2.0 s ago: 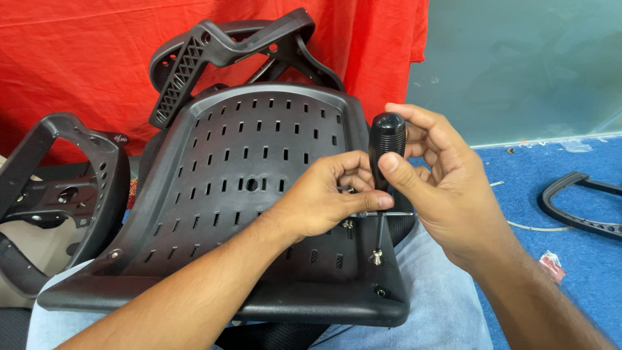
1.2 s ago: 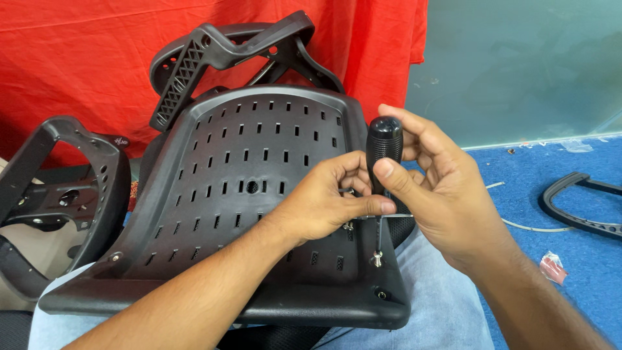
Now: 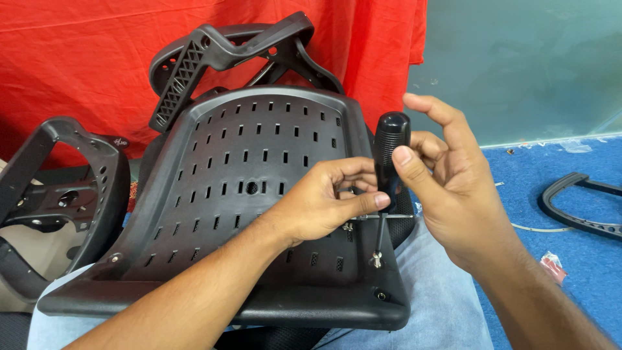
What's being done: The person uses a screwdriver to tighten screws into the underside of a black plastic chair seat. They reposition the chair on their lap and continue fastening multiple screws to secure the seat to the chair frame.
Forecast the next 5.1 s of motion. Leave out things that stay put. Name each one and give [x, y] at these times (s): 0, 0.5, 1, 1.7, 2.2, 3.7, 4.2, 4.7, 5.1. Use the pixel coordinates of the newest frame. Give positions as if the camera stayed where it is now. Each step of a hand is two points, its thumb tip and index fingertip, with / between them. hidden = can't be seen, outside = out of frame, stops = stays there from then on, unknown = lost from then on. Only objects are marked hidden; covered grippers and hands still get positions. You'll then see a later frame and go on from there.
left hand: [388, 201]/[396, 179] [391, 212]/[386, 185] [386, 194]/[394, 183] [389, 202]/[393, 183] [391, 212]/[389, 189] [387, 207]/[386, 188] [389, 201]/[398, 187] [391, 213]/[385, 193] [389, 199]/[396, 188]
right hand: [397, 155]/[406, 100] [381, 164]/[383, 112] [402, 151]/[395, 107] [399, 154]/[394, 112] [380, 171]/[382, 115] [385, 165]/[388, 111] [398, 156]/[401, 105] [383, 167]/[388, 110] [395, 157]/[400, 106]

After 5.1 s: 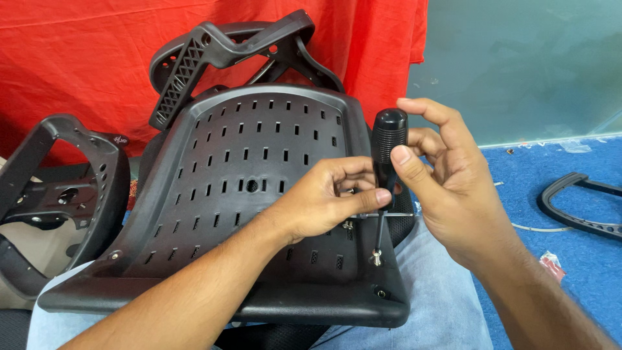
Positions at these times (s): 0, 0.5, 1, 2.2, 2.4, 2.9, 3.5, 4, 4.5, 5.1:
screwdriver with glossy ribbed black handle: [385, 174] [383, 176] [384, 175] [386, 176] [391, 174] [388, 176] [390, 173] [397, 174] [402, 170] [434, 154]
silver screw: [377, 257] [377, 257] [377, 257] [377, 257] [377, 257] [377, 257] [377, 257] [377, 257] [375, 258] [335, 196]
left hand: [390, 197]/[397, 186] [390, 205]/[387, 186] [387, 194]/[393, 182] [393, 211]/[386, 187] [387, 197]/[397, 176] [391, 207]/[384, 183] [388, 199]/[393, 181] [386, 237]/[384, 206] [375, 261]/[379, 252] [332, 201]/[335, 194]
right hand: [396, 155]/[401, 103] [381, 166]/[386, 112] [395, 153]/[394, 105] [382, 162]/[389, 105] [401, 150]/[410, 97] [386, 162]/[392, 104] [407, 146]/[398, 100] [407, 145]/[409, 98] [418, 136]/[423, 91] [488, 104]/[495, 89]

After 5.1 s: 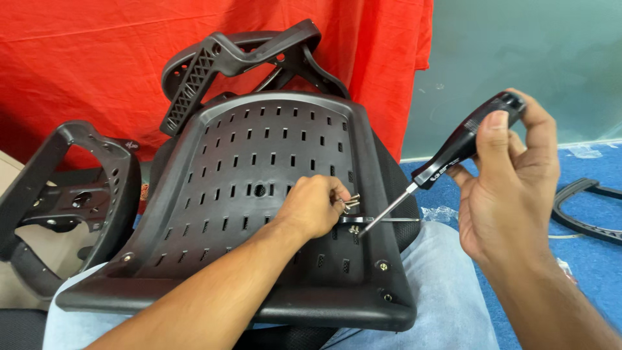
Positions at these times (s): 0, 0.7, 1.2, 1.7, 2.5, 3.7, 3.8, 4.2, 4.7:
black slotted plastic chair shell: [259, 204] [259, 204] [259, 204] [259, 204] [259, 204] [259, 204] [272, 197] [282, 204] [309, 189]
screwdriver with glossy ribbed black handle: [442, 162] [423, 205] [403, 202] [377, 167] [346, 155] [348, 114] stops
flathead screwdriver with black Made in China handle: [356, 221] [349, 223] [331, 209] [282, 186] [255, 182] stops
left hand: [340, 206]/[343, 200] [351, 242]/[349, 216] [340, 216]/[325, 212] [298, 194]/[287, 200] [345, 231]/[351, 196] [183, 201]/[172, 181] [179, 204]/[157, 189] [196, 216]/[173, 217] [215, 228]/[182, 214]
right hand: [496, 115]/[503, 100] [466, 178]/[472, 176] [443, 189]/[431, 202] [411, 167]/[401, 173] [356, 189]/[353, 169] [375, 217]/[381, 169] [382, 214]/[407, 167] [384, 218]/[399, 174] [397, 176]/[397, 138]

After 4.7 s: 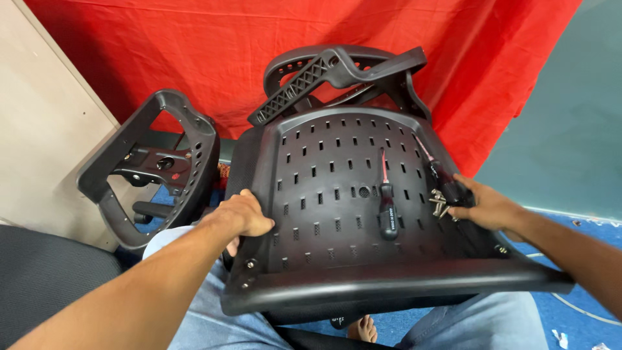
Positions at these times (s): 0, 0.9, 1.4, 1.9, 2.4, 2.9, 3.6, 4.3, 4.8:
black slotted plastic chair shell: [366, 206] [393, 209] [397, 204] [397, 205] [397, 205] [400, 204] [391, 203] [384, 205] [384, 205]
flathead screwdriver with black Made in China handle: [387, 193] [387, 193] [387, 193] [387, 193] [433, 187] [446, 185] [453, 179] [452, 176] [442, 182]
silver screw: hidden hidden hidden hidden hidden hidden hidden [442, 167] [423, 171]
left hand: [271, 223]/[239, 202] [302, 256]/[263, 201] [310, 253]/[269, 199] [308, 236]/[276, 198] [358, 212]/[359, 192] [391, 217]/[391, 193] [370, 229]/[370, 203] [374, 225]/[375, 201] [378, 222]/[379, 200]
right hand: [448, 212]/[454, 175] [465, 173]/[469, 156] [453, 166]/[455, 149] [458, 171]/[454, 165] [454, 181]/[448, 173] [461, 181]/[452, 167] [472, 186]/[472, 183] [444, 172]/[448, 170] [423, 177]/[423, 173]

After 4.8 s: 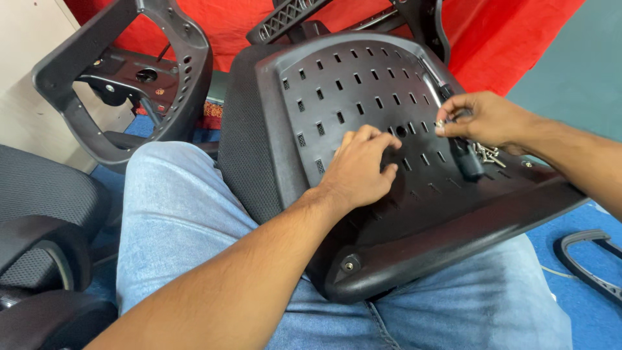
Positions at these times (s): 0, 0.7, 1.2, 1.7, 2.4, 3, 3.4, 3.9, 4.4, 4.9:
flathead screwdriver with black Made in China handle: [456, 139] [433, 116] [472, 132] [576, 103] [550, 176] [551, 153] [551, 150] [555, 135] [529, 155] [504, 118]
silver screw: [439, 125] [423, 101] [387, 125] [346, 215] [359, 231] [361, 246] [365, 248] [365, 253] stops
left hand: [392, 171]/[397, 148] [425, 107]/[420, 93] [384, 116]/[389, 96] [350, 208]/[361, 202] [357, 221]/[366, 217] [364, 237]/[373, 231] [359, 258]/[371, 244] [362, 263]/[367, 247] [362, 261]/[364, 246] [362, 266]/[371, 250]
right hand: [438, 132]/[438, 128] [423, 110]/[424, 94] [451, 120]/[440, 104] [560, 99]/[541, 107] [523, 243]/[503, 190] [518, 221]/[509, 171] [522, 224]/[526, 170] [544, 125]/[549, 105] [529, 97]/[527, 81] [527, 124]/[453, 119]

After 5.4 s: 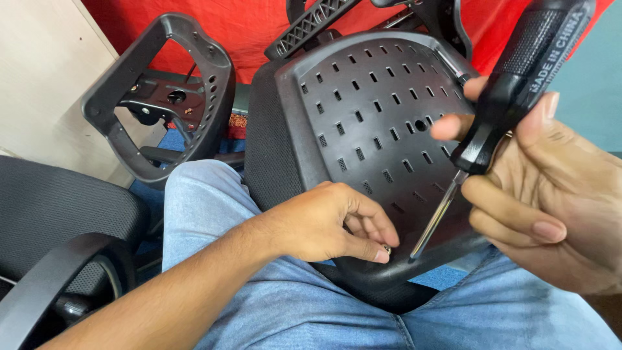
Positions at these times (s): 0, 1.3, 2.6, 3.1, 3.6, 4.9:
flathead screwdriver with black Made in China handle: [494, 126] [466, 136] [457, 142] [444, 140] [426, 129] [433, 124]
left hand: [385, 260]/[392, 245] [375, 263]/[389, 246] [375, 257]/[392, 247] [376, 256]/[396, 244] [394, 210]/[398, 202] [386, 263]/[387, 248]
right hand: [549, 92]/[473, 88] [498, 129]/[468, 96] [477, 145]/[448, 116] [434, 177]/[461, 72] [411, 155]/[436, 64] [436, 115]/[443, 67]

